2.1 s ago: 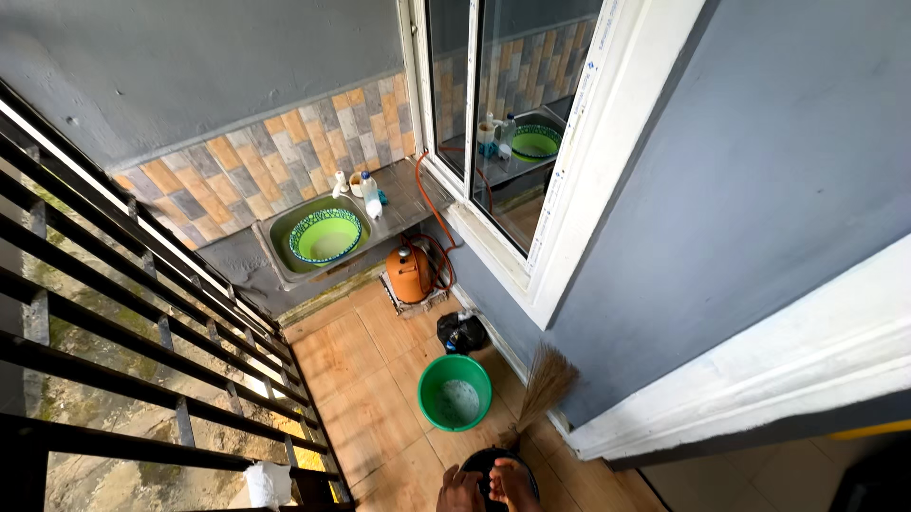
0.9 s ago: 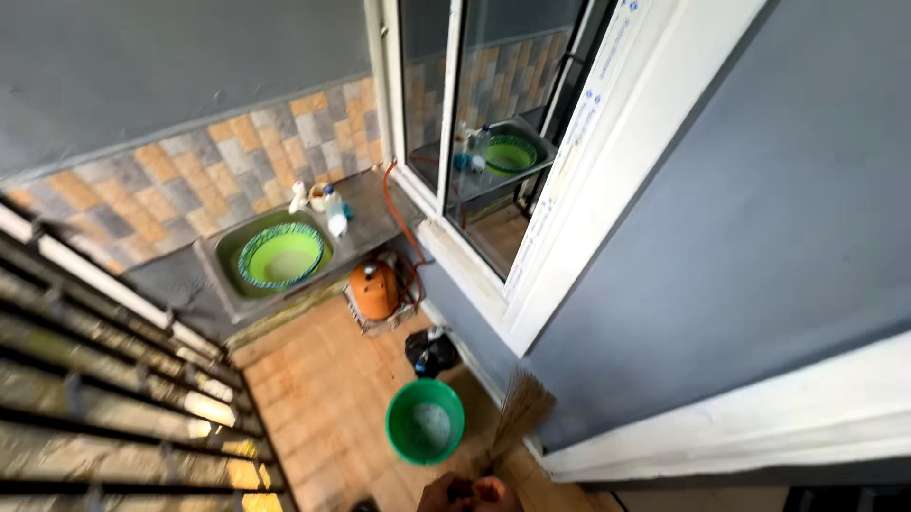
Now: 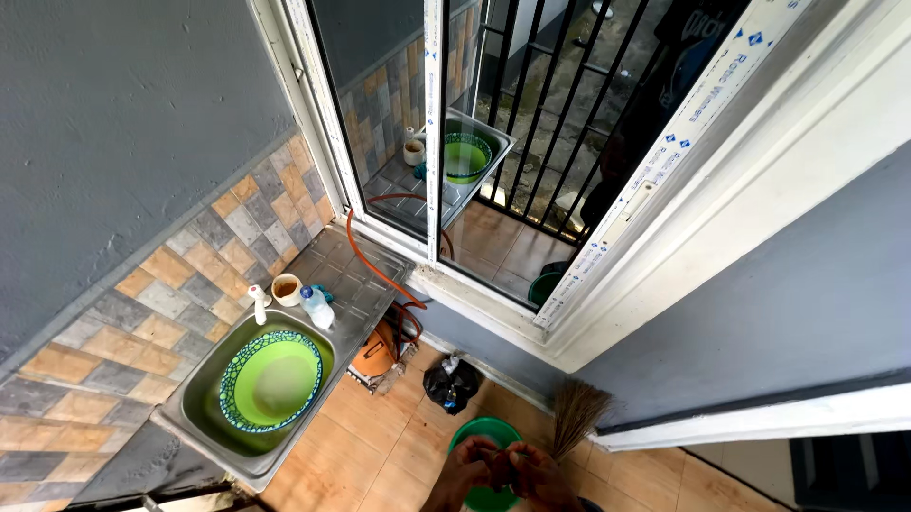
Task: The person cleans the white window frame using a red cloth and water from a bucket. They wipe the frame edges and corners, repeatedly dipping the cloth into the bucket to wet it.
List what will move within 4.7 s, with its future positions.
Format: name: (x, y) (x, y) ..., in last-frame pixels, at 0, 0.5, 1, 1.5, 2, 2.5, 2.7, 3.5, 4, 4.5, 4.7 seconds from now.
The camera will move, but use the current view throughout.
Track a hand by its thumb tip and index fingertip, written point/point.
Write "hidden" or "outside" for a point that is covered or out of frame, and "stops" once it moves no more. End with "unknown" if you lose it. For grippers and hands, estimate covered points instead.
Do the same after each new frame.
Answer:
red patterned cloth: (501, 464) (499, 388) (398, 348) (350, 324) (355, 313) (376, 298) (384, 295) (407, 273) (417, 247) (530, 169) outside
left hand: (488, 463)/(493, 448) (494, 398)/(493, 374) (384, 353)/(393, 348) (338, 328)/(345, 327) (337, 297)/(345, 295) (368, 279)/(382, 291) (384, 290)/(396, 297) (400, 257)/(406, 248) (395, 249)/(407, 231) (396, 251)/(405, 227) (410, 236)/(421, 216)
right hand: (514, 448)/(506, 445) (501, 387)/(504, 388) (401, 343)/(404, 339) (356, 318)/(362, 311) (382, 324)/(378, 328) (411, 303)/(400, 297) (402, 286)/(394, 282) (420, 292)/(418, 283) (422, 264)/(422, 259) (527, 186)/(538, 176) outside

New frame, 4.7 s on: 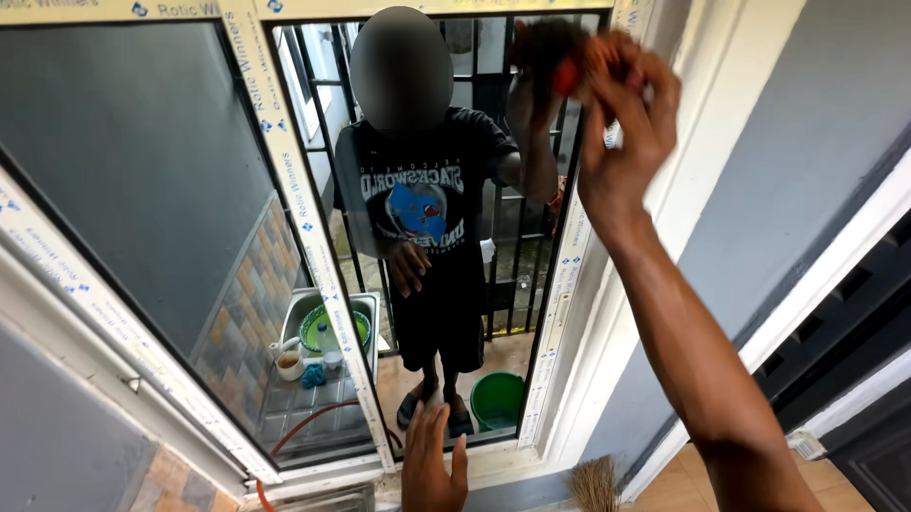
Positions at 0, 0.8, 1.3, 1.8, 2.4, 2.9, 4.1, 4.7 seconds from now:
red patterned cloth: (587, 67) (514, 65) (501, 55) (488, 41) outside (472, 16) (478, 93) (499, 114)
left hand: (457, 440)/(443, 411) (469, 349)/(455, 314) (472, 219)/(471, 173) (465, 204)/(463, 155) (455, 205)/(454, 154) (454, 206)/(449, 158) (447, 206)/(443, 162) (458, 215)/(451, 162)
right hand: (597, 98)/(593, 90) (528, 69)/(526, 54) (523, 69)/(517, 48) (507, 49)/(507, 25) (502, 25)/outside (497, 39)/(497, 25) (505, 100)/(501, 84) (510, 100)/(502, 52)

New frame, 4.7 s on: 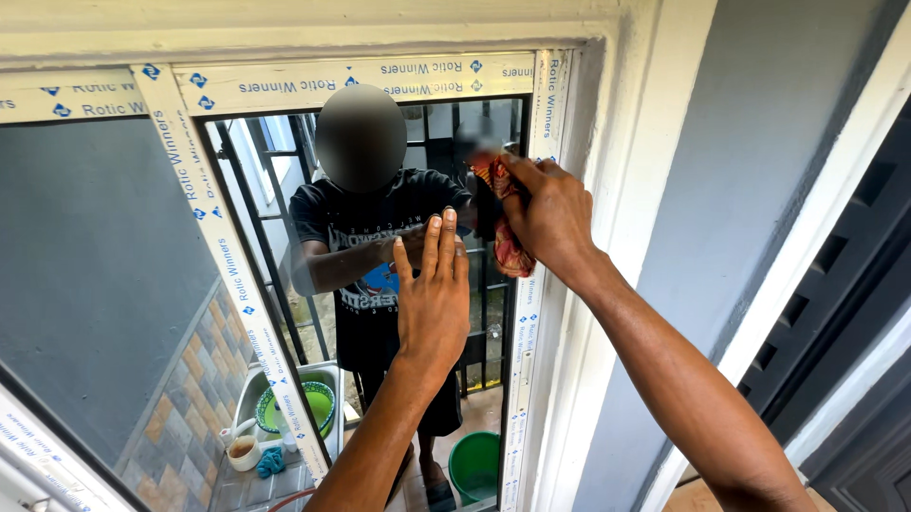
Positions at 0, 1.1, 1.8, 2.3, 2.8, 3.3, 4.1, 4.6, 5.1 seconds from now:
red patterned cloth: (503, 206) (507, 164) (491, 293) (518, 216) (523, 222) (341, 199) (390, 487) (397, 407) (407, 450)
left hand: (460, 295)/(456, 243) (456, 298)/(455, 247) (457, 309)/(449, 286) (358, 410)/(331, 379) (370, 431)/(340, 395) (365, 429)/(350, 392) (351, 441)/(320, 385) (366, 486)/(350, 431) outside/(382, 489)
right hand: (513, 194)/(507, 152) (533, 144)/(522, 135) (496, 303)/(495, 290) (523, 247)/(515, 227) (525, 235)/(521, 224) (343, 202)/(333, 191) (390, 484)/(384, 476) (415, 396)/(405, 390) (408, 460)/(399, 452)

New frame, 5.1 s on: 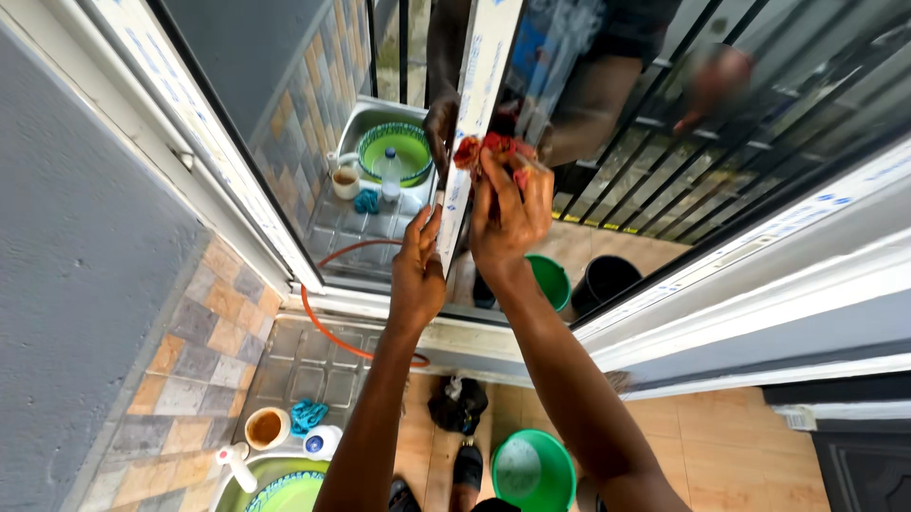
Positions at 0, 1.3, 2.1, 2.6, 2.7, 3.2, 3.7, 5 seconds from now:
red patterned cloth: (492, 156) (494, 322) (577, 343) (669, 277) (641, 288) (589, 333) (477, 310) (558, 335)
left hand: (431, 260)/(428, 206) (445, 277)/(453, 239) (443, 295)/(451, 246) (445, 305)/(448, 260) (451, 310)/(445, 264) (462, 311)/(452, 271) (466, 311)/(455, 270) (463, 319)/(454, 271)
right hand: (487, 171)/(487, 151) (491, 344)/(494, 337) (587, 347)/(582, 336) (666, 295)/(670, 276) (634, 301)/(637, 288) (580, 340)/(585, 331) (482, 320)/(484, 310) (560, 339)/(561, 326)

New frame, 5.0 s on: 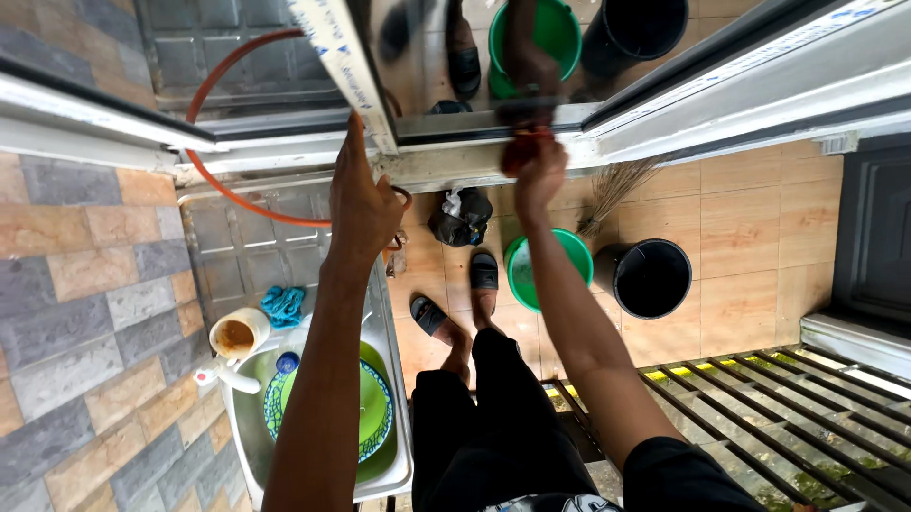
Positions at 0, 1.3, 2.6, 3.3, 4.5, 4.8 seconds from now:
red patterned cloth: (527, 148) (573, 260) (377, 344) (280, 162) (280, 150) (276, 149)
left hand: (391, 182)/(350, 112) (422, 304)/(396, 265) (373, 365)/(353, 350) (355, 379)/(346, 368) (184, 216)/(184, 213) (212, 186)/(193, 174)
right hand: (529, 153)/(529, 135) (575, 262)/(579, 261) (384, 338)/(386, 322) (307, 184)/(309, 165) (283, 161)/(287, 155) (289, 158)/(293, 142)

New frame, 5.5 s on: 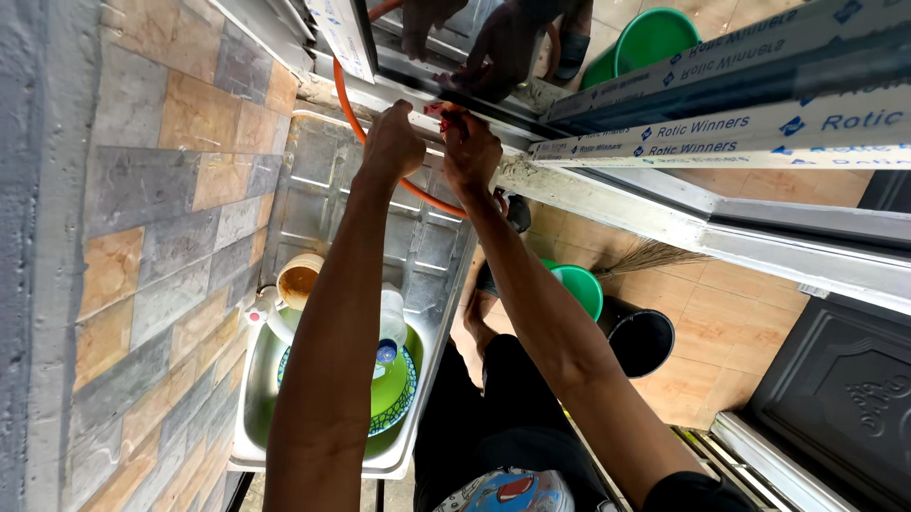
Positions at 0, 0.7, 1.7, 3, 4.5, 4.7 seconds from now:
red patterned cloth: (448, 119) (449, 150) (483, 131) (502, 279) (466, 173) (432, 115)
left hand: (408, 141)/(407, 109) (433, 141)/(437, 133) (441, 168)/(441, 159) (429, 257)/(436, 250) (502, 316)/(496, 289) (499, 317)/(493, 293)
right hand: (455, 123)/(457, 110) (473, 136)/(460, 126) (488, 137)/(495, 129) (527, 265)/(513, 249) (463, 147)/(473, 142) (420, 108)/(421, 103)

